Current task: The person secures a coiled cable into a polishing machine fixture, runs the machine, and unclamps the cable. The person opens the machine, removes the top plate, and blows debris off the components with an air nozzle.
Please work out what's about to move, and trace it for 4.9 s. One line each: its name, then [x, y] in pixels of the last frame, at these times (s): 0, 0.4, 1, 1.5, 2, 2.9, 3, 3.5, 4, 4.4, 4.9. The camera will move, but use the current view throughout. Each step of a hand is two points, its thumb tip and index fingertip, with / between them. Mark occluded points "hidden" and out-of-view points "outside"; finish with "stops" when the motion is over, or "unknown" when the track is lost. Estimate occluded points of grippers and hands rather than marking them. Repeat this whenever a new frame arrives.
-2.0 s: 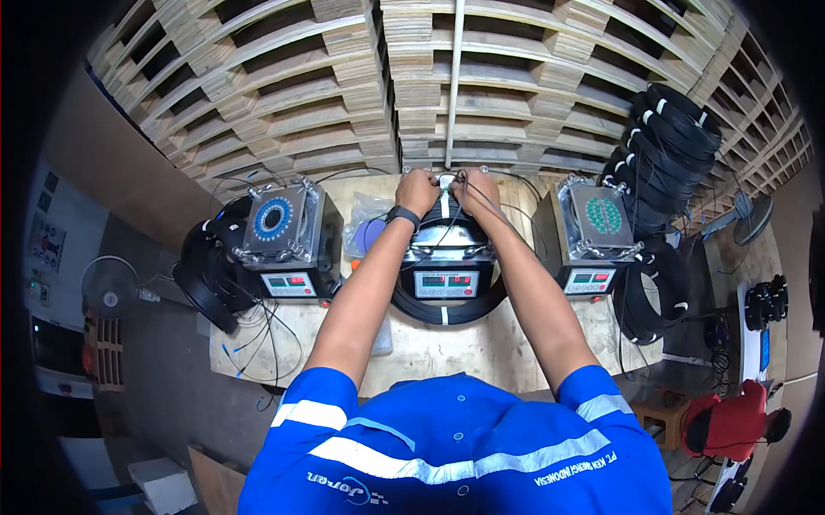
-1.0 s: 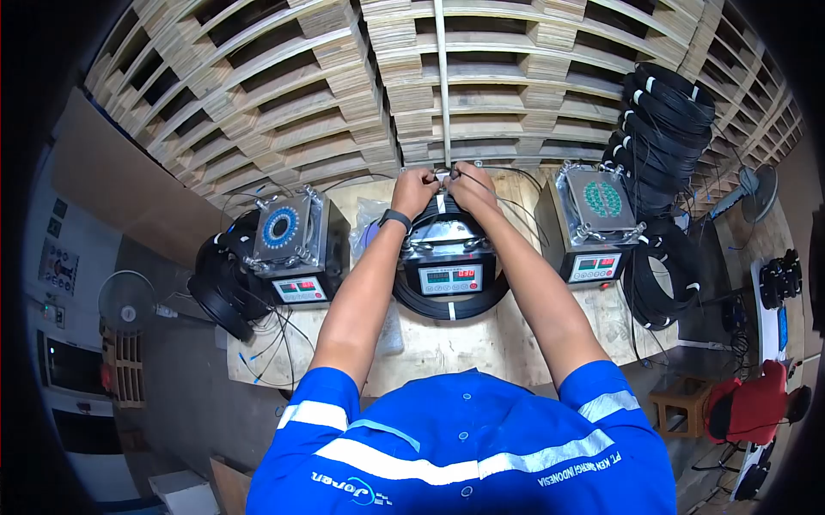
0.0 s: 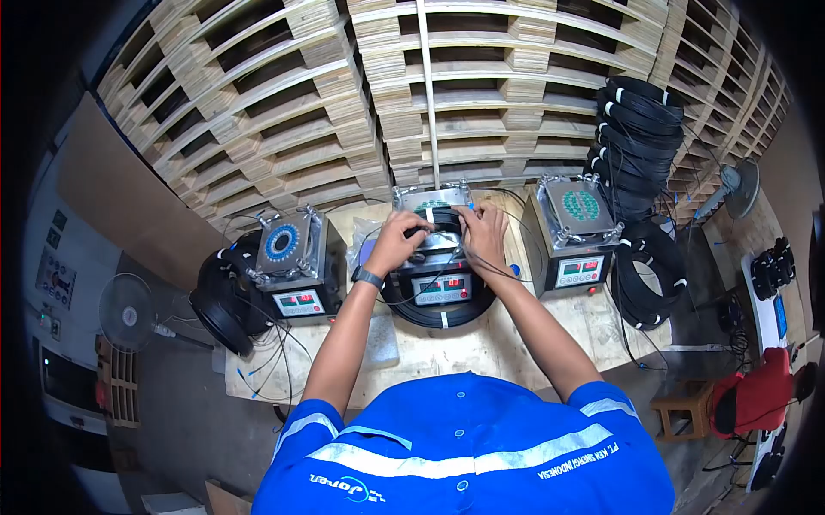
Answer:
black coiled cable with blue connectors: [437, 267] [438, 267] [435, 267] [435, 267] [437, 267] [437, 267] [437, 267] [433, 265] [434, 259] [434, 267] [446, 309]
left hand: [426, 234]/[429, 227] [451, 325]/[454, 328] [451, 334]/[452, 333] [448, 330]/[447, 322] [382, 295]/[379, 289] [375, 296]/[379, 287] [368, 286]/[362, 275] [385, 236]/[383, 216] [388, 242]/[389, 224] [388, 239]/[391, 222] [397, 268]/[400, 250]
right hand: [464, 221]/[460, 209] [467, 287]/[462, 272] [493, 324]/[491, 330] [468, 310]/[473, 299] [494, 293]/[488, 287] [514, 294]/[507, 291] [521, 279]/[520, 272] [479, 223]/[474, 207] [463, 228]/[459, 202] [461, 229]/[458, 202] [483, 265]/[482, 233]

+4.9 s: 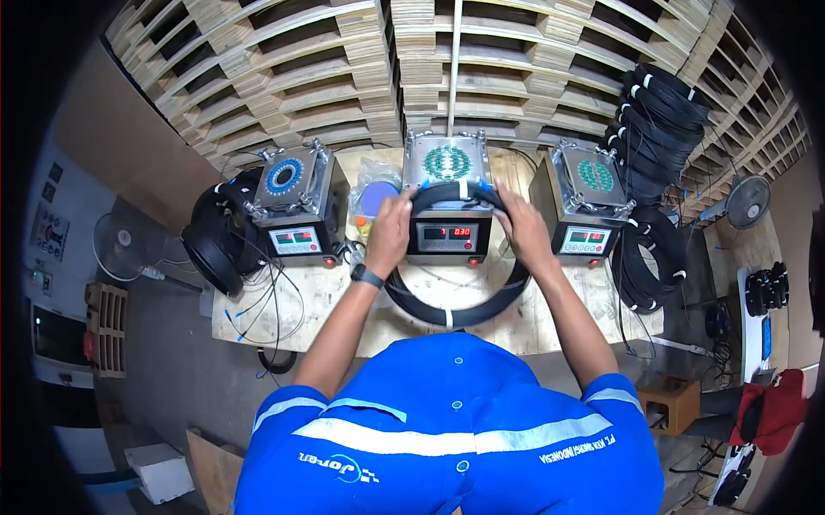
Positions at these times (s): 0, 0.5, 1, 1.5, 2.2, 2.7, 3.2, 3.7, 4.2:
black coiled cable with blue connectors: [455, 254] [458, 322] [457, 327] [457, 329] [450, 318] stops
left hand: [409, 206]/[413, 188] [424, 279]/[427, 270] [422, 287]/[423, 282] [439, 271]/[436, 272] [437, 267]/[427, 273] [431, 280]/[422, 270] [429, 280]/[415, 265] [412, 303]/[406, 280] [413, 300]/[405, 279]
right hand: [498, 214]/[501, 181] [486, 288]/[488, 263] [485, 279]/[485, 267] [476, 275]/[477, 278] [460, 267]/[475, 272] [478, 285]/[480, 270] [482, 286]/[486, 268] [482, 302]/[486, 281] [483, 298]/[486, 280]

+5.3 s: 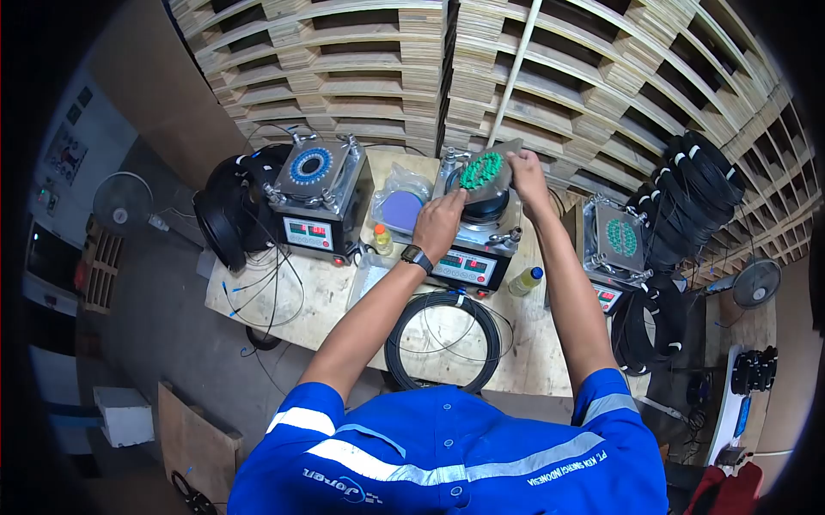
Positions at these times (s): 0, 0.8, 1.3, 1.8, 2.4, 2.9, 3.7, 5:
square metal fixture plate with green holders: [482, 171] [441, 152] [449, 146] stops
metal air gun with green coiled hose: hidden hidden hidden hidden [432, 401] [433, 407] [427, 429] [620, 432]
left hand: [459, 208]/[463, 193] [425, 172]/[420, 179] [397, 244]/[396, 238] [415, 342]/[414, 332] [316, 461]/[317, 456] [316, 484]/[313, 479] [330, 464]/[331, 464] [522, 441]/[524, 392]
right hand: [507, 154]/[508, 155] [440, 115]/[457, 108] [510, 225]/[507, 217] [461, 358]/[456, 358] [440, 394]/[453, 389] [435, 385]/[440, 384] [424, 431]/[429, 428] [590, 465]/[643, 395]

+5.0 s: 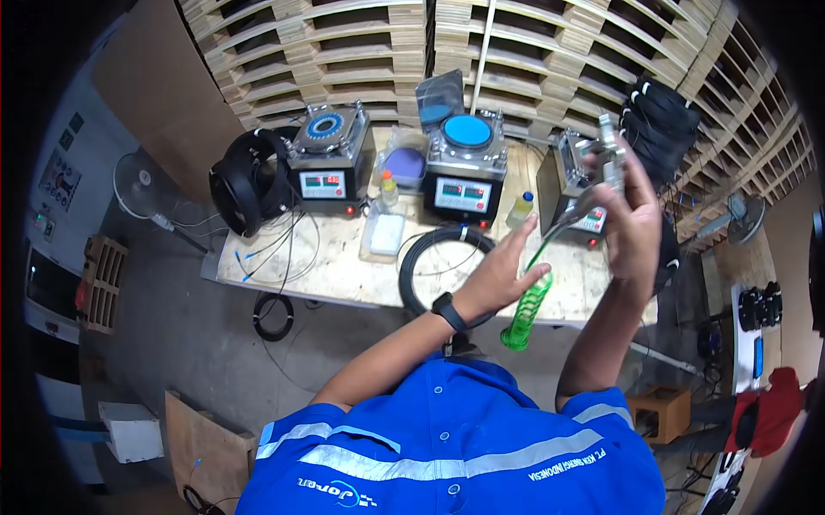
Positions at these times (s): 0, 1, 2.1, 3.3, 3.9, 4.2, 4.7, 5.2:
metal air gun with green coiled hose: [608, 161] [496, 156] [515, 156] [511, 155] [500, 173] [486, 169] [479, 121] [510, 158]
left hand: [547, 270]/[534, 217] [474, 142]/[464, 123] [471, 146]/[457, 124] [456, 133]/[450, 126] [456, 151]/[453, 131] [454, 150]/[453, 129] [460, 150]/[458, 129] [471, 145]/[458, 126]
right hand: [600, 186]/[612, 140] [485, 155]/[484, 158] [509, 159]/[519, 169] [502, 162]/[504, 172] [491, 180]/[489, 184] [480, 176]/[486, 180] [472, 130]/[477, 132] [502, 165]/[503, 169]

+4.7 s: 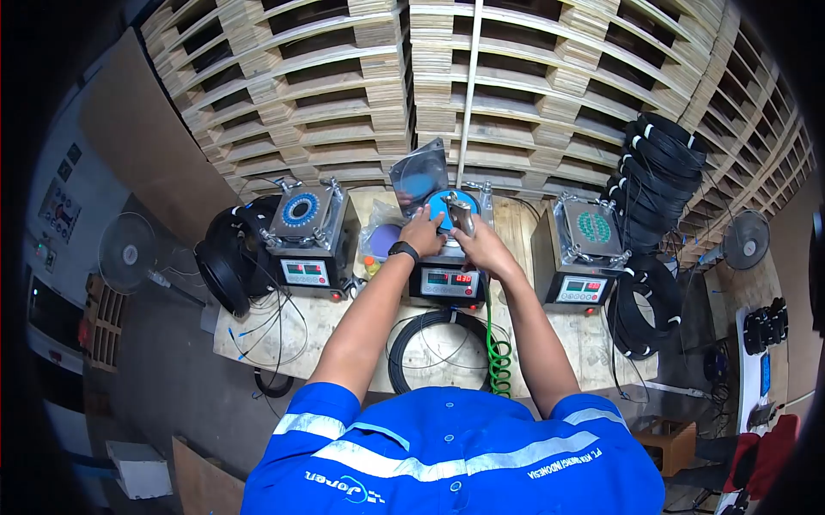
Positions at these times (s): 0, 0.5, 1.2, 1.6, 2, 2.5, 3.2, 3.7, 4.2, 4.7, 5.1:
round blue polishing pad with gray underside: [450, 209] [453, 209] [423, 185] stops
metal air gun with green coiled hose: [460, 216] [497, 256] [495, 255] [472, 238] [456, 213] [454, 224] [454, 198] [468, 188] [456, 208] [447, 192] [476, 222]
left hand: [444, 237]/[441, 211] [456, 231]/[440, 208] [431, 207]/[421, 180] [417, 199]/[407, 187] [420, 197]/[409, 196] [409, 195]/[410, 204] [422, 201]/[408, 198] [422, 201]/[410, 198] [412, 197]/[410, 200] [424, 201]/[409, 196] [421, 198]/[409, 194]
right hand: [451, 232]/[459, 228] [487, 267]/[489, 267] [485, 264]/[486, 264] [462, 250]/[464, 249] [444, 219]/[446, 230] [446, 232]/[454, 233] [444, 209]/[449, 213] [457, 194]/[461, 191] [449, 220]/[458, 221] [440, 203]/[445, 197] [469, 235]/[474, 238]

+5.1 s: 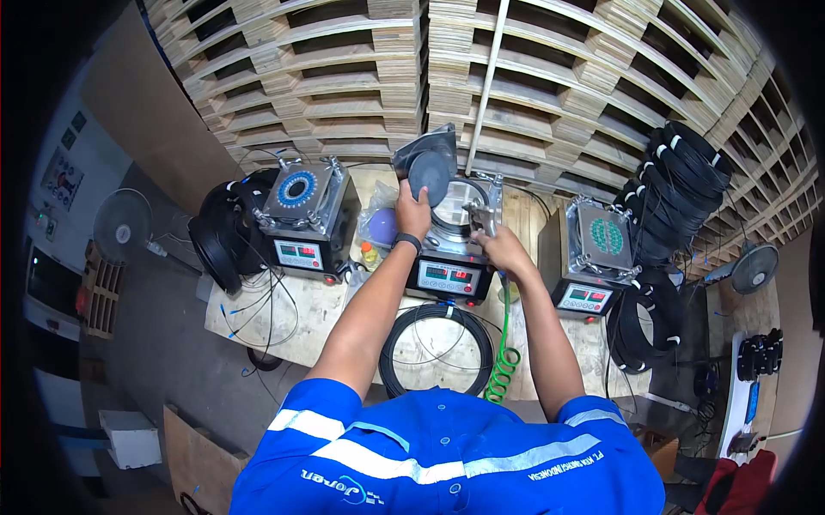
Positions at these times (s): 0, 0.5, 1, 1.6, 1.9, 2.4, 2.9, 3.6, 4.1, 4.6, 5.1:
round blue polishing pad with gray underside: [429, 178] [427, 176] [427, 176] [431, 178] [457, 197] [467, 209] [460, 200] [460, 202] stops
metal air gun with green coiled hose: [483, 220] [487, 250] [474, 252] [515, 223] [517, 238] [520, 258] [510, 239] [505, 248] [494, 245] [500, 265] [499, 291]
left hand: [425, 188]/[413, 182] [424, 188]/[409, 180] [424, 188]/[410, 182] [427, 187]/[414, 181] [443, 202]/[447, 187] [461, 232]/[459, 207] [456, 222]/[455, 200] [466, 221]/[459, 192] [465, 221]/[458, 194] [458, 226]/[454, 205] [444, 247]/[445, 219]
right hand: [474, 235]/[479, 237] [473, 261]/[475, 267] [464, 257]/[474, 257] [505, 233]/[513, 244] [504, 245]/[505, 250] [506, 266]/[507, 273] [496, 243]/[497, 255] [491, 258]/[491, 264] [482, 257]/[484, 259] [487, 276]/[490, 276] [486, 298]/[495, 299]

